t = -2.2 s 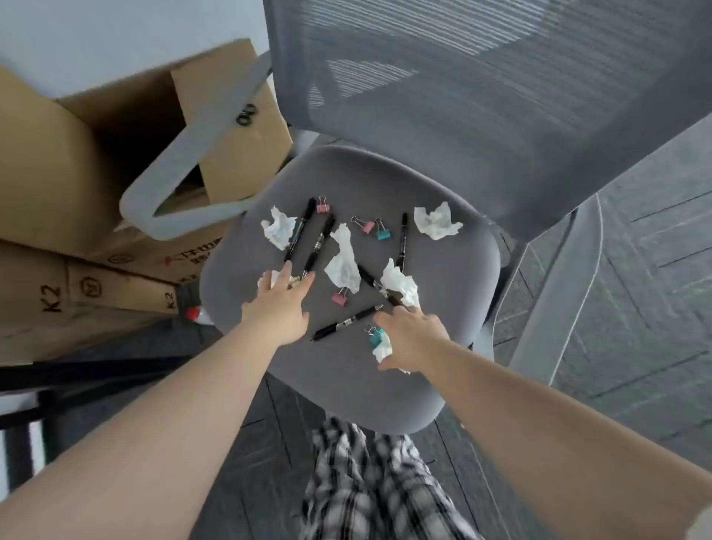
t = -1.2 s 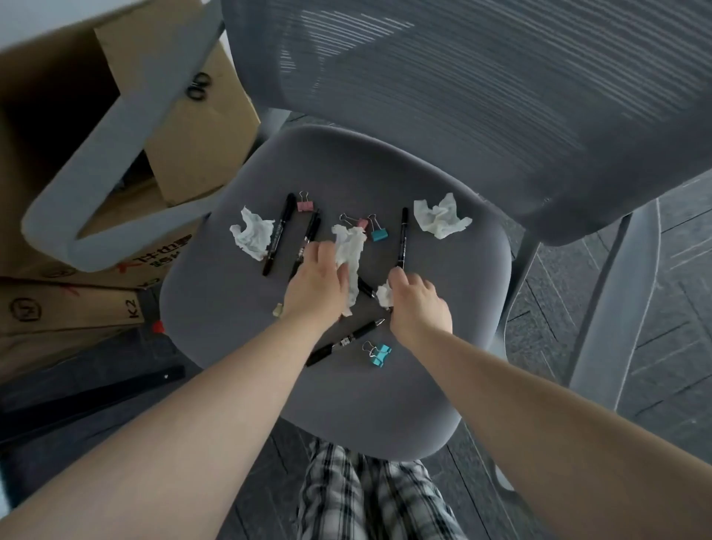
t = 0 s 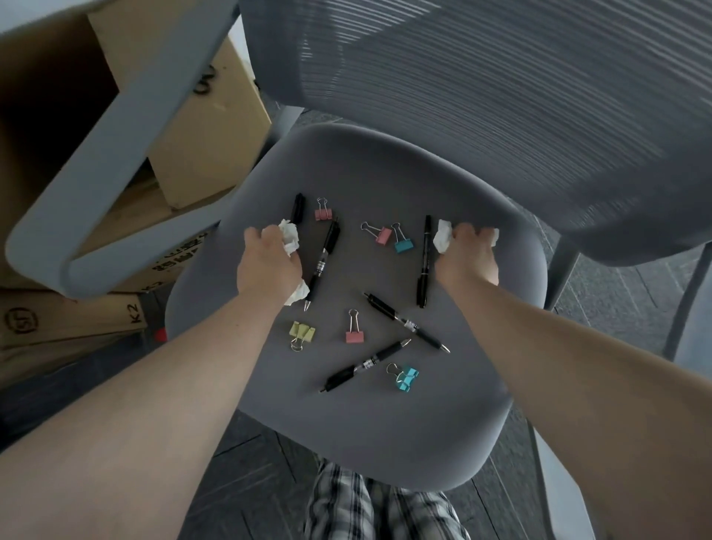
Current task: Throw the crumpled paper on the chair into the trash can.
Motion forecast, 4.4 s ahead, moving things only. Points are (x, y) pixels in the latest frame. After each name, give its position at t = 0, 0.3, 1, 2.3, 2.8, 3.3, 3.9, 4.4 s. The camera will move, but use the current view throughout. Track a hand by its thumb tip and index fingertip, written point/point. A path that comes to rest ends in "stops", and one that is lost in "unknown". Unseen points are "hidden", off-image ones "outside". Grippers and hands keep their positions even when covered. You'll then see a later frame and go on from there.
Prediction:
long crumpled white paper: (297, 293) (291, 297) (254, 468) outside outside outside outside hidden
crumpled white paper: (445, 236) (431, 229) (327, 320) outside outside outside outside hidden
crumpled white paper: (288, 236) (287, 237) (227, 403) outside outside outside outside hidden
left hand: (284, 251)/(274, 242) (280, 250)/(273, 241) (224, 420)/(212, 411) outside outside outside outside outside
right hand: (453, 260)/(462, 235) (438, 244)/(444, 230) (347, 337)/(339, 324) outside outside outside outside outside

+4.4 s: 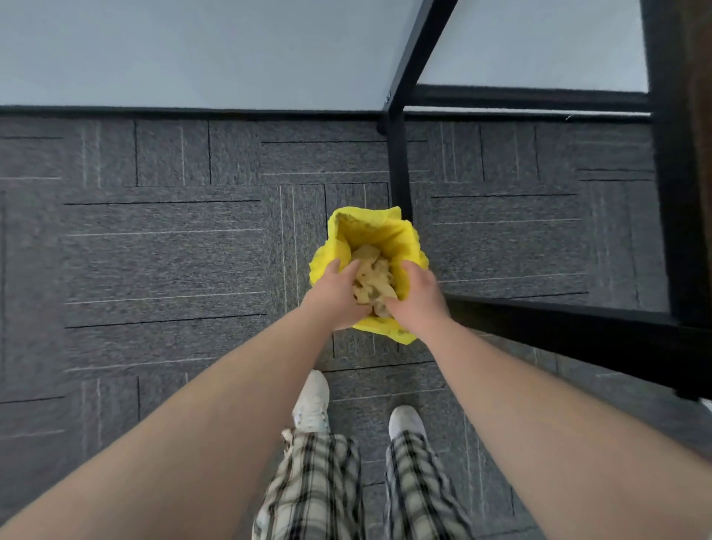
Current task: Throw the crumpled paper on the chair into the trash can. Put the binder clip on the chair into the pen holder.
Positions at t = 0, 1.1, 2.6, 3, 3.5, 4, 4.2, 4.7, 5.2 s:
left hand: (375, 307)/(357, 256) outside outside outside outside outside outside outside outside
right hand: (386, 294)/(404, 258) outside outside outside outside outside outside outside outside

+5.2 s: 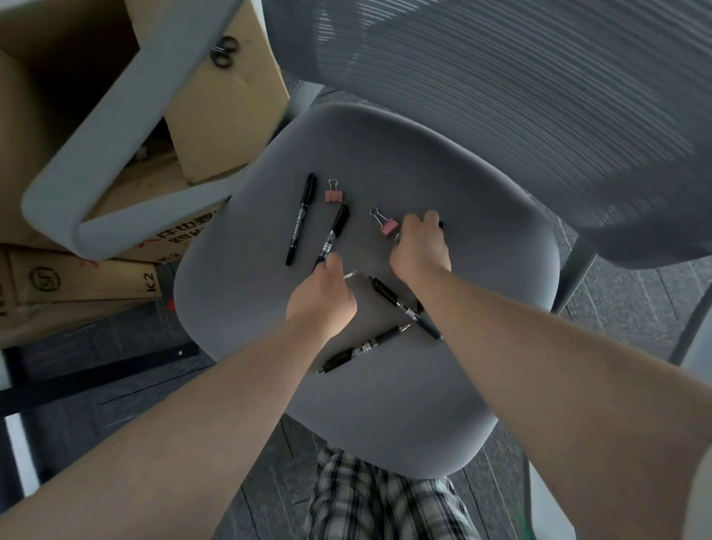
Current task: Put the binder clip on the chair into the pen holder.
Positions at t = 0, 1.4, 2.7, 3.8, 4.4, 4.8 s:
pink binder clip: (387, 225) (379, 219) outside hidden hidden hidden
pink binder clip: (334, 194) (354, 211) outside outside hidden hidden
left hand: (328, 288)/(333, 276) (340, 206)/(333, 207) outside unknown
right hand: (407, 247)/(409, 230) (392, 233)/(392, 221) outside outside outside outside

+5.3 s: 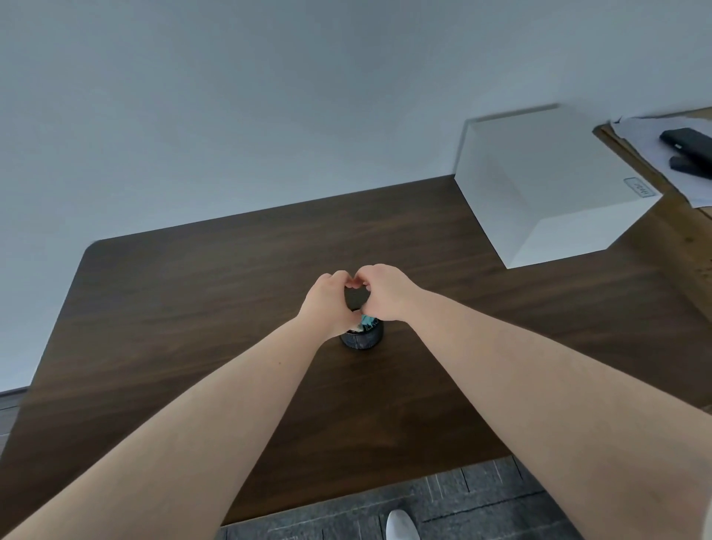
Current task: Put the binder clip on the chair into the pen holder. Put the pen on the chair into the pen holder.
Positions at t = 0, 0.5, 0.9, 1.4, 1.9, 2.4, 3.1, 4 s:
left hand: (359, 312)/(354, 284) (388, 335)/(385, 297) (563, 455)/(572, 404) outside outside outside outside outside
right hand: (367, 307)/(358, 287) (423, 336)/(417, 297) (609, 487)/(619, 430) outside outside outside outside outside

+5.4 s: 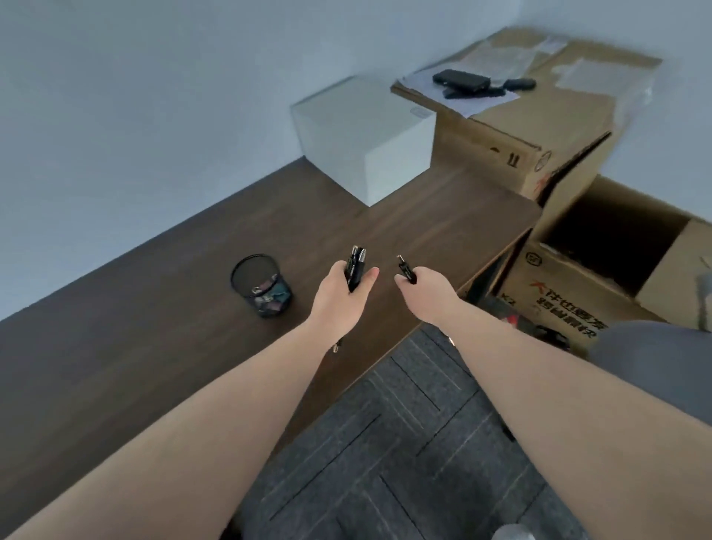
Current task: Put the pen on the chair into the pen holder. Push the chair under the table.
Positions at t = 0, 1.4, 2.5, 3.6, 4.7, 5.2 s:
black click pen: (406, 269) (248, 220) (263, 266) stops
black click pen: (355, 268) (227, 240) (247, 253) stops
left hand: (374, 265)/(358, 281) (229, 230)/(225, 241) (240, 250)/(213, 224) outside outside outside
right hand: (398, 272)/(405, 293) (236, 222)/(237, 232) (272, 235)/(287, 218) outside outside outside

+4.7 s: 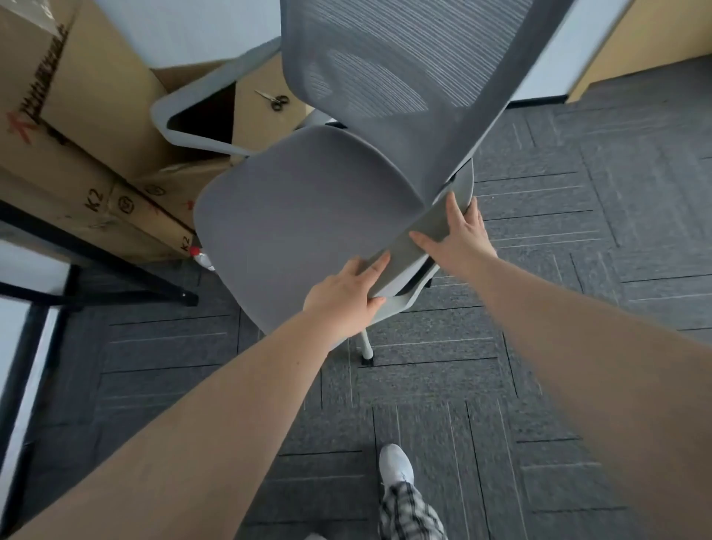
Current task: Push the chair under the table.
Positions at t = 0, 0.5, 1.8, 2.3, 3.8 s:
gray office chair: (356, 184) (356, 184) (356, 184) (356, 184) outside
left hand: (384, 293)/(387, 247) (345, 360)/(356, 313) outside outside outside
right hand: (411, 230)/(455, 187) (387, 303)/(440, 256) outside outside outside

